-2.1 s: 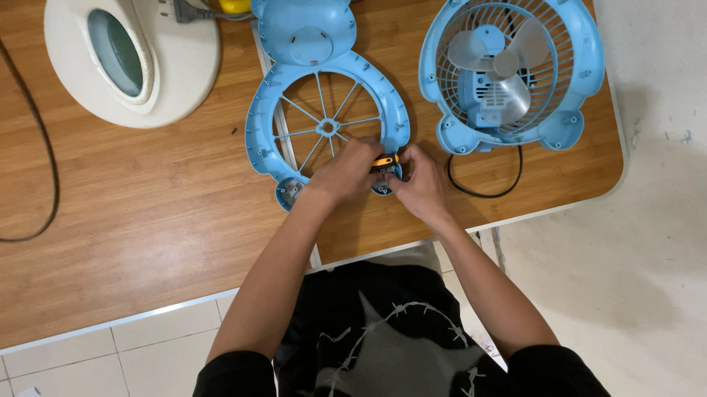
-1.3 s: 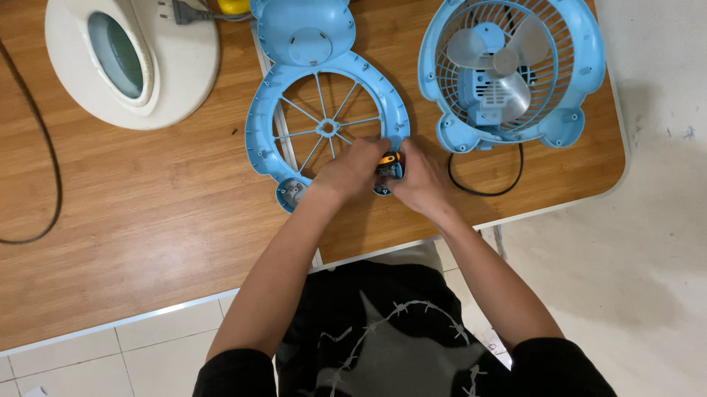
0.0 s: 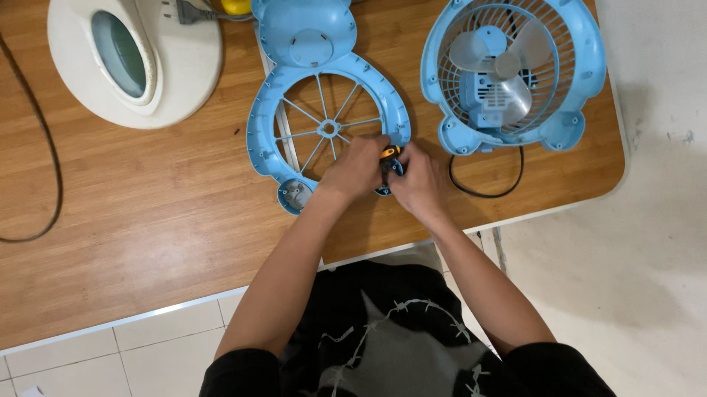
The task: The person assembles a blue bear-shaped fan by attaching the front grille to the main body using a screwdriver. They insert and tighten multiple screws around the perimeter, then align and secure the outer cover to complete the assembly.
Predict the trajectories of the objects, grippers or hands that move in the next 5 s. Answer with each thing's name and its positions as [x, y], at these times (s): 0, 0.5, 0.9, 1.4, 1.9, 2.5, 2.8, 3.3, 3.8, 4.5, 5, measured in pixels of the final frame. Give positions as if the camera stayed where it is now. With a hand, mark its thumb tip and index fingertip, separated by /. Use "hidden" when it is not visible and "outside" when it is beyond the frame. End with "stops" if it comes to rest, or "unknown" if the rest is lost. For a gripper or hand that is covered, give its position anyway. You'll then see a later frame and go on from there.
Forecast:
orange and black screwdriver: [390, 152] [383, 157] [390, 161] [385, 158] [390, 158] [392, 159] [392, 164] [386, 188] [386, 181] [386, 167] [399, 163]
left hand: [383, 169]/[385, 153] [376, 174]/[384, 158] [377, 177]/[384, 162] [381, 183]/[384, 157] [376, 182]/[384, 159] [385, 179]/[391, 155] [387, 179]/[388, 166] [390, 199]/[389, 186] [382, 188]/[389, 183] [391, 180]/[385, 170] [384, 171]/[382, 154]
right hand: [389, 170]/[400, 167] [387, 178]/[400, 163] [392, 177]/[403, 166] [384, 183]/[395, 157] [382, 186]/[395, 149] [392, 180]/[401, 153] [397, 177]/[404, 166] [394, 197]/[399, 181] [397, 194]/[400, 185] [393, 194]/[400, 179] [402, 193]/[392, 174]

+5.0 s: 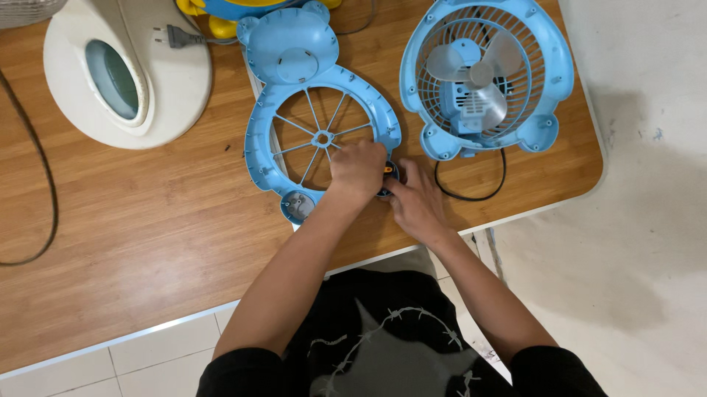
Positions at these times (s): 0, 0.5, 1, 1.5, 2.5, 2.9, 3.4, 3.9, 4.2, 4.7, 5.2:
orange and black screwdriver: [388, 170] [379, 166] [379, 195] [382, 196] [367, 148] [368, 163] [369, 167] [364, 168] [356, 163] [355, 162] [345, 158]
left hand: [373, 179]/[372, 162] [381, 180]/[375, 170] [378, 198]/[379, 186] [372, 197]/[379, 188] [378, 155]/[376, 136] [381, 171]/[371, 155] [382, 175]/[371, 159] [379, 175]/[369, 163] [372, 170]/[361, 158] [371, 166]/[357, 155] [354, 156]/[343, 148]
right hand: [392, 199]/[382, 181] [388, 194]/[389, 182] [393, 197]/[389, 180] [399, 196]/[390, 180] [377, 203]/[385, 180] [378, 198]/[382, 183] [382, 195]/[382, 180] [381, 196]/[385, 181] [380, 201]/[382, 182] [381, 188]/[382, 181] [379, 169]/[376, 163]

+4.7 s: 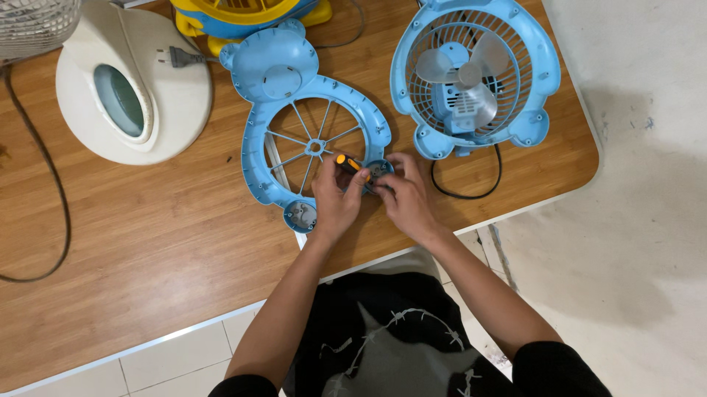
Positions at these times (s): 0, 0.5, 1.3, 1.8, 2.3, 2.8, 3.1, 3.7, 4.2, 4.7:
orange and black screwdriver: [350, 164] [341, 162] [312, 152] [293, 160] [232, 179] [217, 183] [213, 186] [190, 194] [197, 196] [200, 197]
left hand: [366, 168]/[353, 157] [350, 159]/[338, 152] [315, 147]/[300, 142] [303, 157]/[287, 154] [244, 174]/[236, 173] [228, 177]/[218, 177] [222, 179]/[214, 178] [197, 187]/[189, 187] [209, 190]/[200, 192] [211, 192]/[203, 192]
right hand: [378, 189]/[379, 183] [374, 170]/[371, 165] [350, 162]/[351, 141] [328, 166]/[335, 155] [275, 177]/[281, 160] [296, 166]/[300, 144] [302, 168]/[306, 149] [312, 155]/[314, 134] [239, 175]/[233, 166] [239, 168]/[241, 167]

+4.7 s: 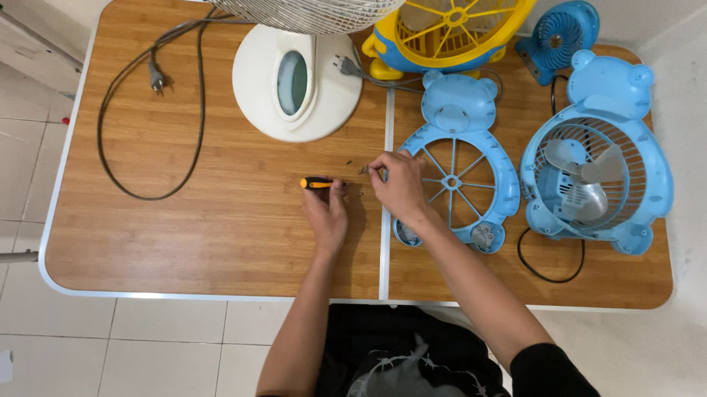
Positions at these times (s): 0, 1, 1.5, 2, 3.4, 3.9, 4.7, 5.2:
orange and black screwdriver: [325, 183] [396, 204] [400, 210] [406, 213] [430, 213] stops
left hand: [337, 182]/[328, 179] [412, 208]/[399, 200] [415, 218]/[400, 210] [420, 220]/[408, 208] [415, 219]/[424, 207] [423, 219]/[422, 205] [425, 218]/[421, 208] [428, 226]/[425, 202]
right hand: [371, 171]/[372, 170] [418, 226]/[420, 220] [414, 227]/[417, 220] [416, 224]/[417, 219] [432, 220]/[432, 208] [419, 216]/[431, 202] [418, 218]/[435, 208] [426, 218]/[434, 207]

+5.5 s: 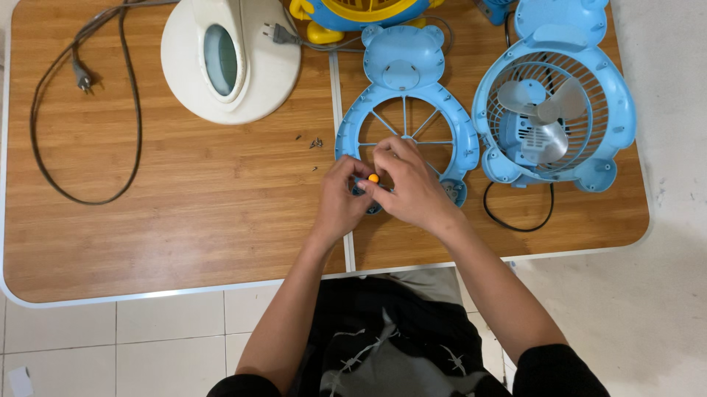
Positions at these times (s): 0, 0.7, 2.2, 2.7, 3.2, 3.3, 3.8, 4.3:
left hand: [374, 185]/[369, 175] [386, 192]/[374, 171] [379, 194]/[384, 178] [379, 192]/[368, 179] [374, 196]/[379, 175] [373, 190]/[373, 173] [380, 194]/[374, 179] [371, 190]/[366, 176]
right hand: [363, 189]/[382, 177] [367, 190]/[382, 175] [366, 195]/[378, 180] [369, 187]/[361, 174] [361, 186]/[381, 174] [357, 187]/[378, 174] [367, 187]/[370, 177] [359, 184]/[373, 172]

